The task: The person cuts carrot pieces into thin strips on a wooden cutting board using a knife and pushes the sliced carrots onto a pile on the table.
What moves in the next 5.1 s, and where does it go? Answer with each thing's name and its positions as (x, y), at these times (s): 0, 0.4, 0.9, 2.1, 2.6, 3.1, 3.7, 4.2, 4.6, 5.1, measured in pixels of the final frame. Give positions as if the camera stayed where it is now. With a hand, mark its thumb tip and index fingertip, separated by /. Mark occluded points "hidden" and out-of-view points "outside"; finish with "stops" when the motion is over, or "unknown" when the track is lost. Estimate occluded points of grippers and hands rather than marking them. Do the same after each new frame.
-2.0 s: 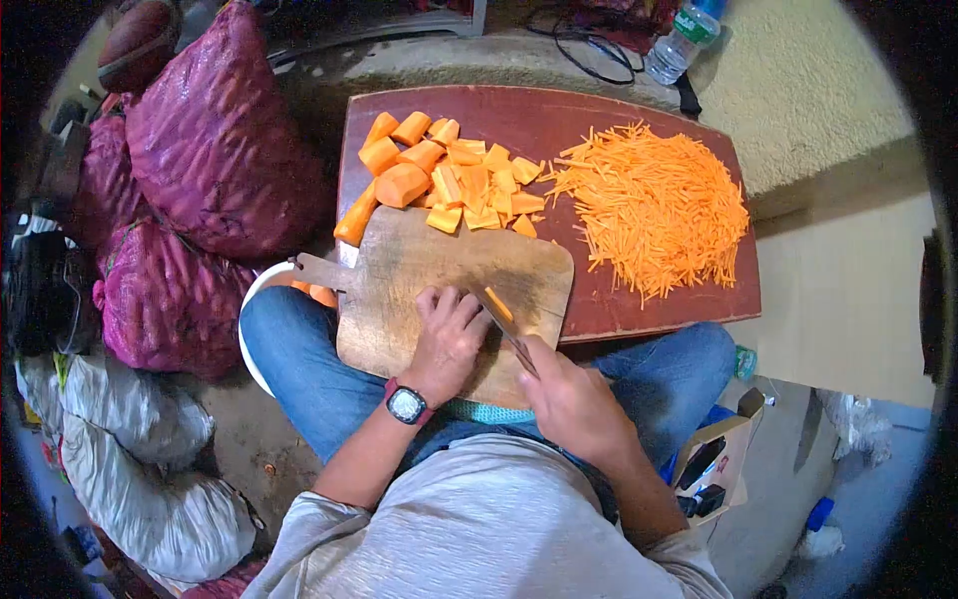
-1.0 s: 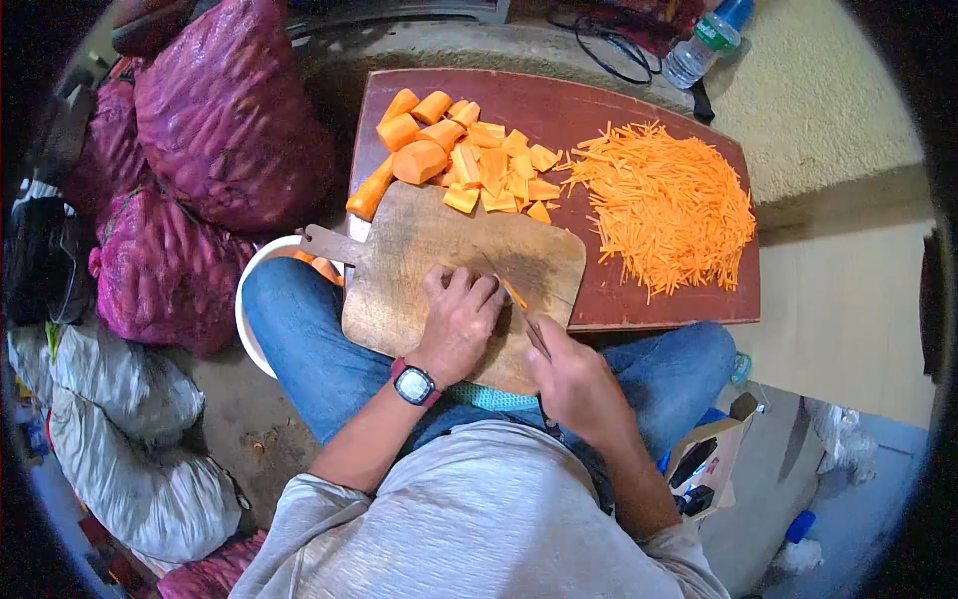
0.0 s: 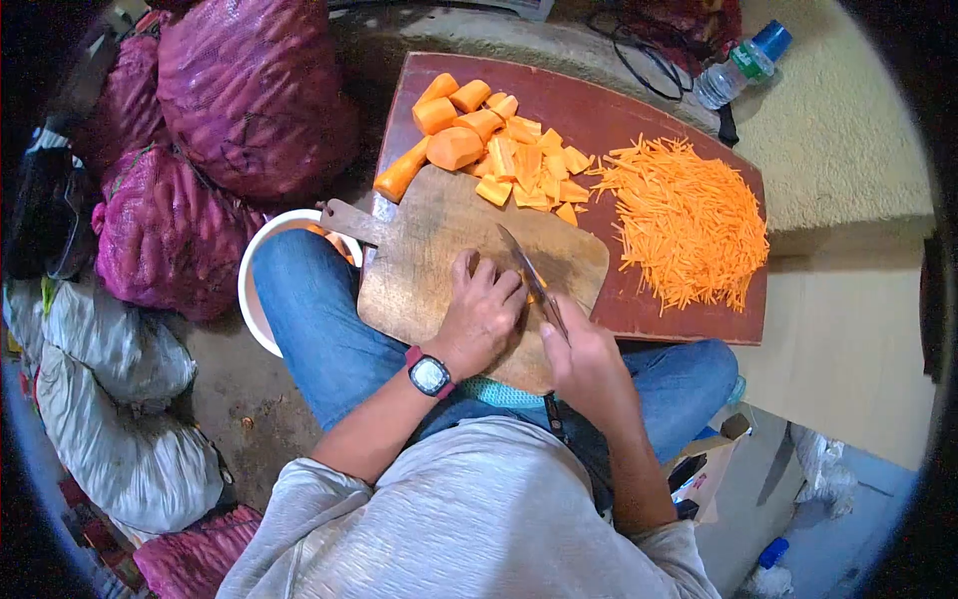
kitchen knife: (533, 279) (533, 285) (527, 275) (690, 234) (663, 243) (657, 257) (638, 254) (638, 253) (642, 257) (591, 325)
left hand: (514, 310)/(521, 286) (512, 316)/(519, 289) (514, 322)/(521, 289) (508, 290)/(508, 283) (658, 231)/(663, 207) (665, 225)/(666, 196) (501, 137)/(510, 128) (507, 133)/(521, 125) (514, 183)/(530, 175) (508, 304)/(532, 287)
right hand: (547, 329)/(548, 305) (544, 338)/(549, 313) (538, 325)/(541, 303) (692, 267)/(698, 246) (659, 295)/(667, 263) (657, 297)/(662, 267) (644, 300)/(648, 269) (647, 295)/(651, 267) (648, 295)/(653, 267) (599, 371)/(602, 327)

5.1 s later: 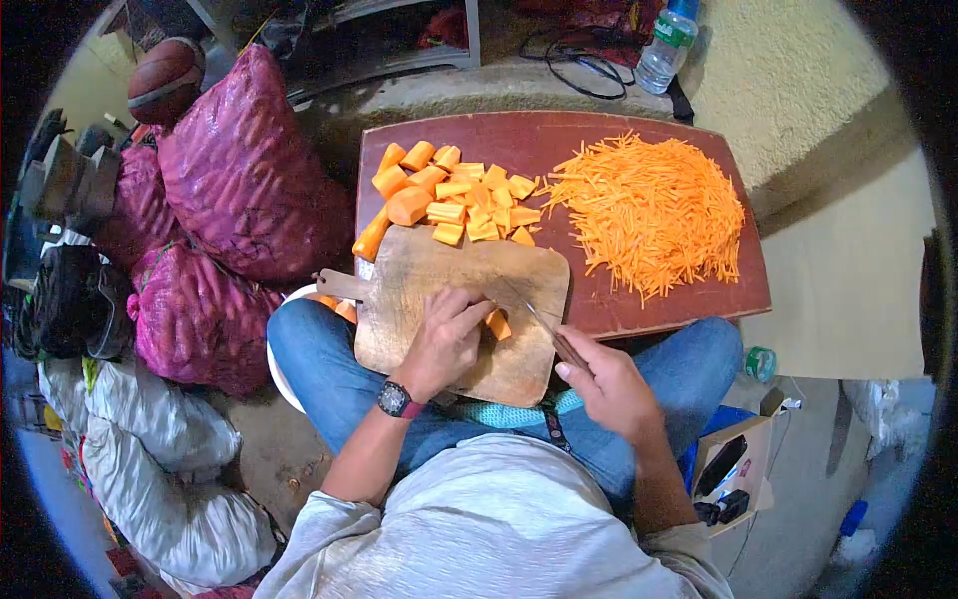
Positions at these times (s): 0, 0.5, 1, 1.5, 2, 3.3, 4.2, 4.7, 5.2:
kitchen knife: (545, 328) (508, 334) (512, 329) (503, 319) (498, 316) (497, 323) (496, 326) (484, 313) (495, 328)
left hand: (474, 328)/(490, 308) (489, 348)/(498, 327) (490, 346)/(495, 328) (489, 347)/(497, 324) (488, 344)/(498, 322) (484, 347)/(492, 322) (483, 344)/(490, 322) (484, 343)/(491, 320) (485, 353)/(486, 325)
right hand: (562, 369)/(557, 328) (528, 395)/(529, 352) (534, 390)/(534, 349) (529, 373)/(527, 338) (522, 370)/(520, 334) (519, 376)/(519, 340) (519, 378)/(517, 342) (510, 363)/(508, 327) (515, 374)/(512, 337)

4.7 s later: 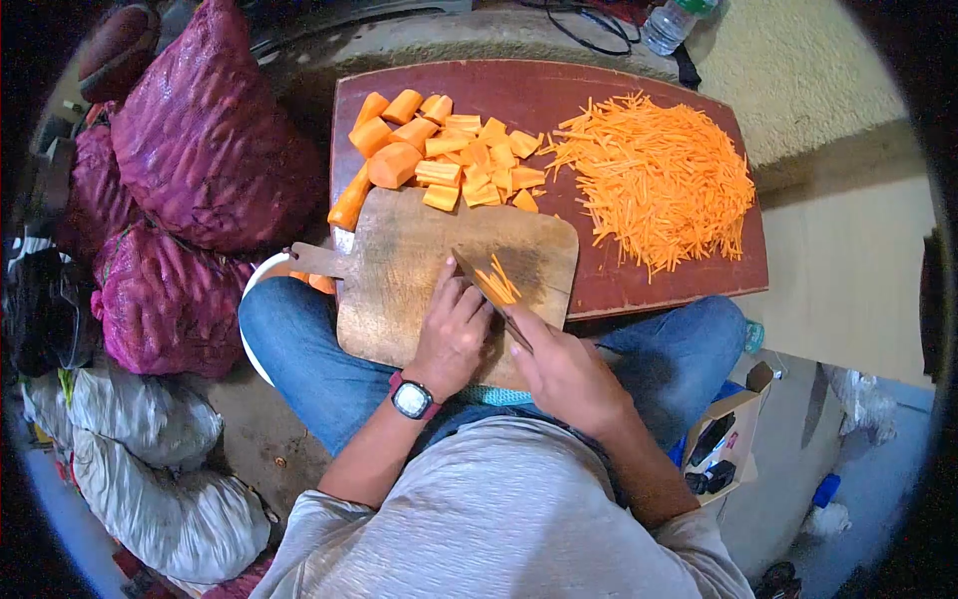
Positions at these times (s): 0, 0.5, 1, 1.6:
kitchen knife: (488, 294) (502, 312) (495, 299) (497, 307)

